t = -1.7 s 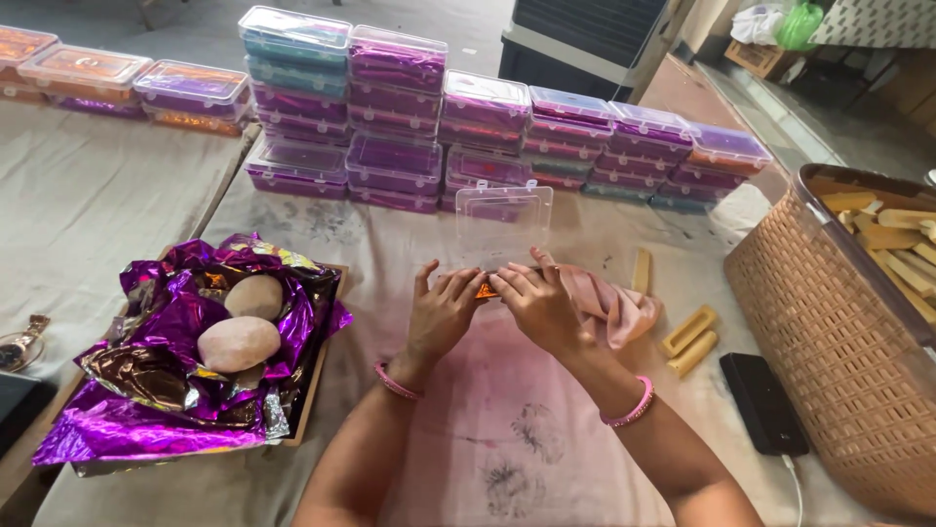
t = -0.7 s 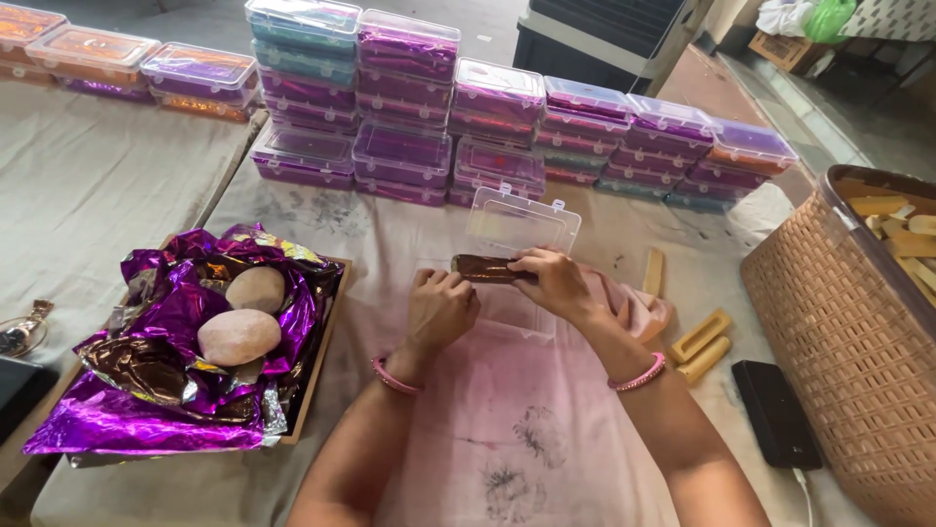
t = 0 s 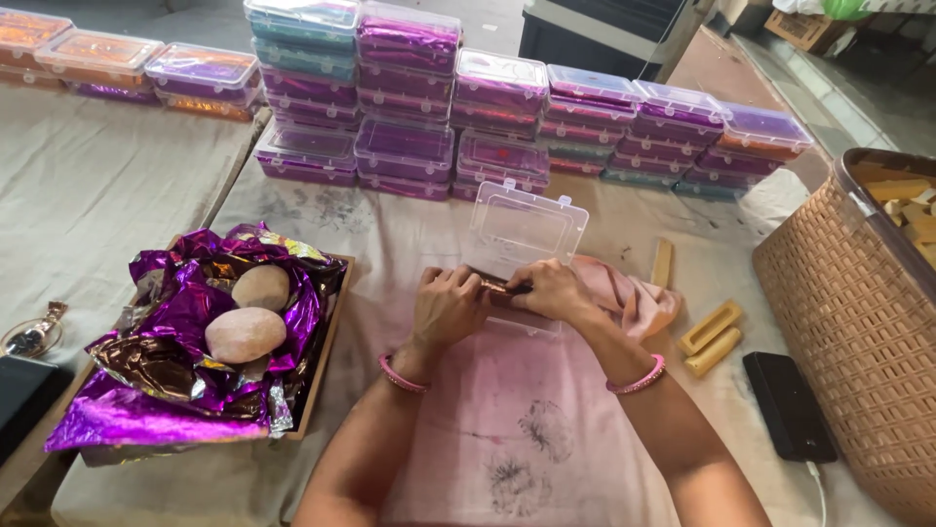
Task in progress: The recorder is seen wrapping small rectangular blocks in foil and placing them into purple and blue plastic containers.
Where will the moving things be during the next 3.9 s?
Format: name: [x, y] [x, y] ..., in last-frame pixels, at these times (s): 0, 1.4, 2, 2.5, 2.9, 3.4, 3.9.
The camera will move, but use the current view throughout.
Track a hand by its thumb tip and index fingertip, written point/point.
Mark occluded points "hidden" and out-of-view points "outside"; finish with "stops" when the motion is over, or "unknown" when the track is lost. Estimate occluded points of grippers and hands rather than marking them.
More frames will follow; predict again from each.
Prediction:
clear plastic box with hinged lid: [522, 261] [519, 259] [523, 257] [522, 251] [588, 234] [603, 198] [613, 187]
brown foil-wrapped block: [499, 285] [497, 279] [498, 270] [514, 273] [580, 252] [598, 212] [608, 201]
yellow slotted block: [708, 328] [708, 328] [708, 328] [708, 328] [708, 328] [708, 328] [723, 316]
yellow slotted block: [712, 351] [712, 351] [712, 351] [712, 351] [712, 351] [712, 351] [734, 336]
left hand: [487, 291]/[479, 285] [487, 292]/[485, 271] [483, 292]/[479, 287] [477, 287]/[481, 265] [482, 295]/[477, 275] stops
right hand: [512, 299]/[511, 283] [534, 298]/[519, 273] [537, 281]/[528, 269] [505, 324]/[522, 315] [577, 298]/[594, 296] [602, 261]/[615, 240] [659, 343]/[682, 333]

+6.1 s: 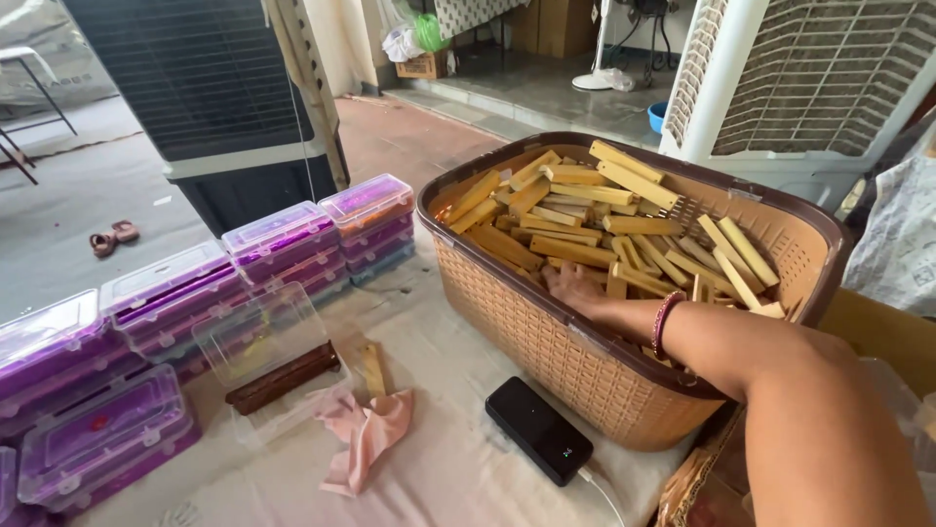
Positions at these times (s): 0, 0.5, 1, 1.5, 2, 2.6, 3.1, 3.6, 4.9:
pink wiping cloth: [366, 436] [366, 436] [366, 436] [366, 436] [347, 452] outside outside outside outside
yellow slotted block: hidden hidden [550, 216] outside outside outside outside outside outside
right hand: [543, 280]/[544, 264] [523, 280]/[530, 274] [564, 230]/[544, 200] outside [354, 484]/[355, 406] outside outside outside outside

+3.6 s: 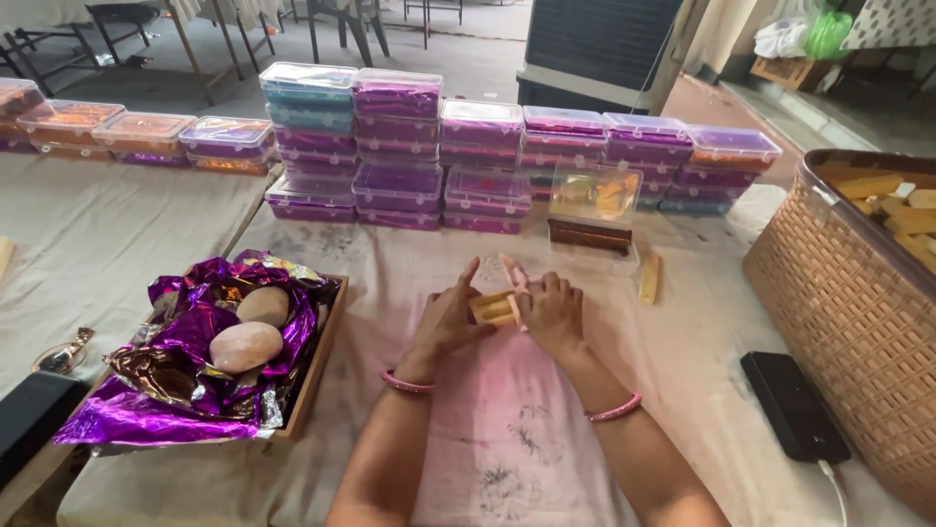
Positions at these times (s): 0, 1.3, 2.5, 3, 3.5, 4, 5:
pink wiping cloth: [516, 285] [479, 297] [484, 291] [522, 285] [505, 283] [482, 298] [526, 268]
yellow slotted block: [505, 315] [529, 307] [530, 308] [510, 316] [506, 316] [533, 302] [533, 302]
yellow slotted block: [497, 303] [528, 295] [529, 297] [503, 306] [482, 312] [438, 302] [491, 309]
left hand: [493, 330]/[471, 255] [484, 328]/[466, 256] [494, 335]/[470, 264] [492, 335]/[475, 268] [491, 342]/[477, 298] [422, 271]/[406, 265] [501, 299]/[506, 290]
right hand: [520, 292]/[532, 285] [485, 322]/[487, 317] [492, 319]/[490, 307] [532, 307]/[537, 303] [521, 302]/[515, 286] [501, 328]/[496, 312] [518, 302]/[514, 282]

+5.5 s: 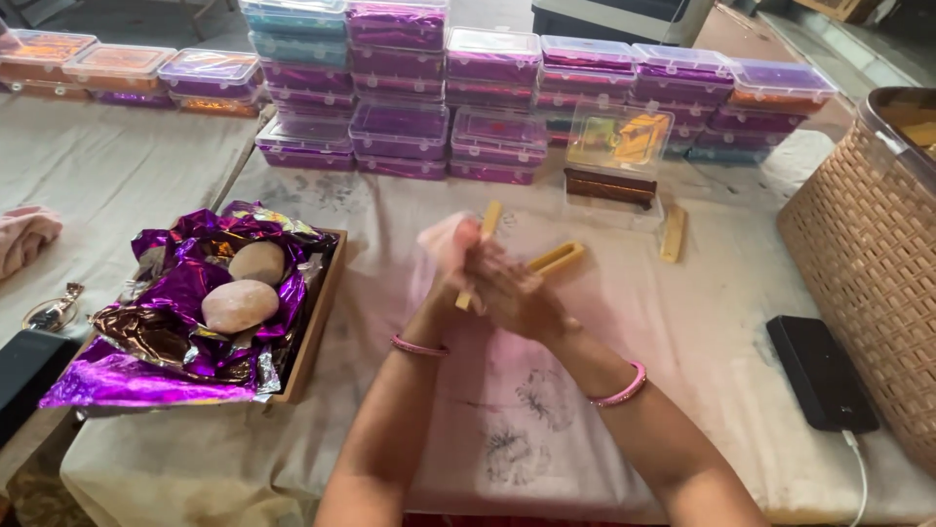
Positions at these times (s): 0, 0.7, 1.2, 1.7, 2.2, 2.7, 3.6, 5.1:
pink wiping cloth: [450, 249] [491, 224] [466, 292] [521, 215] [509, 253] [534, 242] [486, 282] [470, 281]
yellow slotted block: [478, 256] [481, 279] [460, 240] [489, 263] [490, 266] [497, 287] [489, 239] [470, 227]
left hand: [476, 226]/[497, 242] [465, 227]/[502, 237] [449, 224]/[458, 224] [494, 239]/[501, 224] [484, 235]/[508, 220] [506, 250]/[520, 238] [473, 236]/[488, 227] [450, 230]/[469, 234]
right hand: [477, 293]/[464, 275] [491, 285]/[479, 263] [464, 310]/[465, 297] [512, 265]/[515, 234] [492, 291]/[489, 284] [534, 263]/[533, 254] [488, 304]/[479, 287] [484, 300]/[475, 277]

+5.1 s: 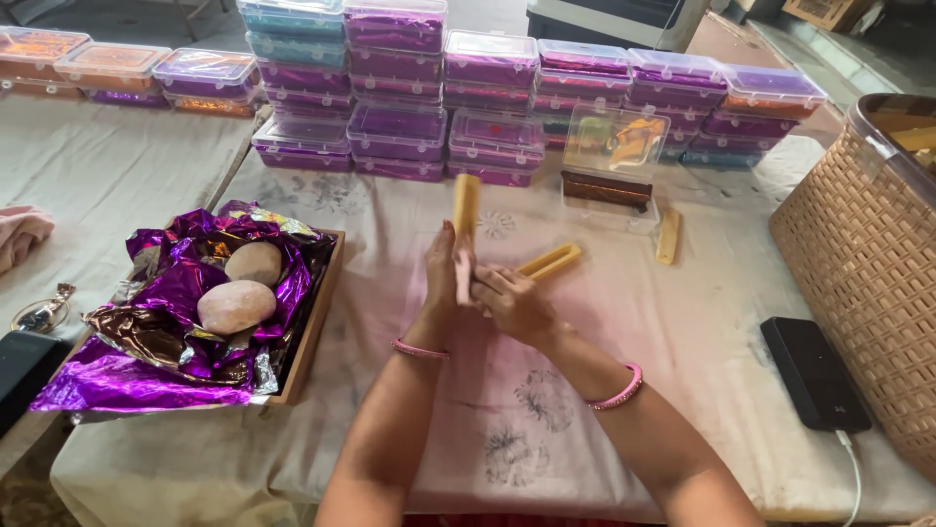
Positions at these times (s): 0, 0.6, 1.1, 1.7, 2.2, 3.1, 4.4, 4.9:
pink wiping cloth: [465, 275] [495, 268] [555, 252] [534, 257] [517, 277] [512, 259] [523, 237] [522, 226]
yellow slotted block: [548, 265] [548, 265] [530, 271] [557, 256] [487, 236] [490, 275] [497, 242] [507, 249]
yellow slotted block: [465, 222] [504, 229] [493, 238] [484, 240] [494, 227] [494, 227] hidden hidden
left hand: [445, 226]/[464, 230] [478, 229]/[507, 236] [487, 244]/[483, 230] [491, 246]/[487, 220] [478, 229]/[488, 228] [496, 248]/[506, 245] [488, 262]/[490, 231] [505, 275]/[508, 241]
right hand: [480, 294]/[470, 272] [493, 289]/[488, 280] [569, 246]/[556, 241] [525, 262]/[524, 250] [515, 274]/[509, 248] [501, 273]/[499, 270] [531, 254]/[527, 236] [521, 251]/[526, 223]

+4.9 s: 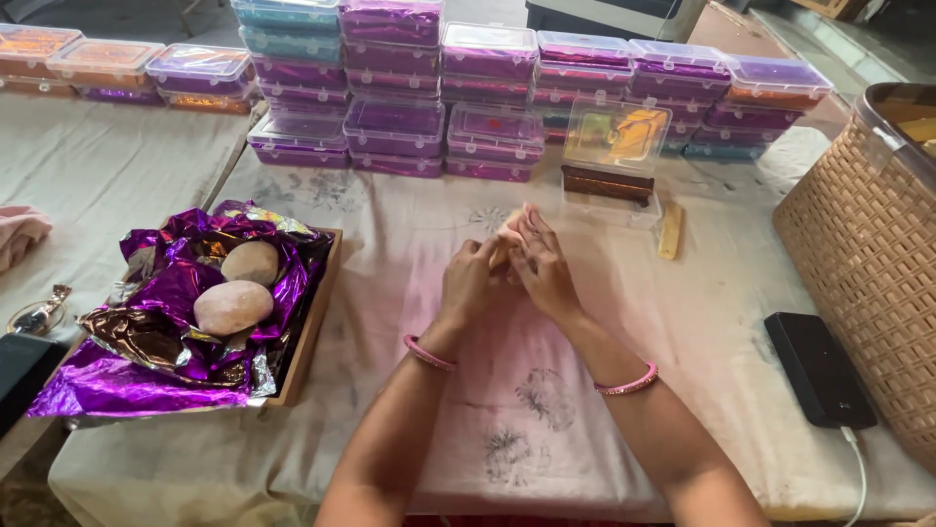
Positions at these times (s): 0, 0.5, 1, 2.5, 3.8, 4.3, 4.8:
pink wiping cloth: [518, 224] [525, 209] [458, 240] [516, 232] [500, 237] [491, 252] [526, 255]
yellow slotted block: [502, 249] [505, 267] [492, 224] [501, 268] [516, 258] [521, 251] [528, 250]
left hand: [502, 273]/[504, 240] [491, 263]/[510, 240] [456, 237]/[488, 224] [499, 278]/[489, 246] [504, 282]/[477, 220] [501, 279]/[475, 220] [487, 280]/[470, 220]
right hand: [517, 250]/[522, 221] [496, 271]/[497, 229] [456, 308]/[451, 256] [540, 238]/[543, 237] [511, 260]/[507, 236] [496, 269]/[494, 255] [482, 277]/[480, 248]

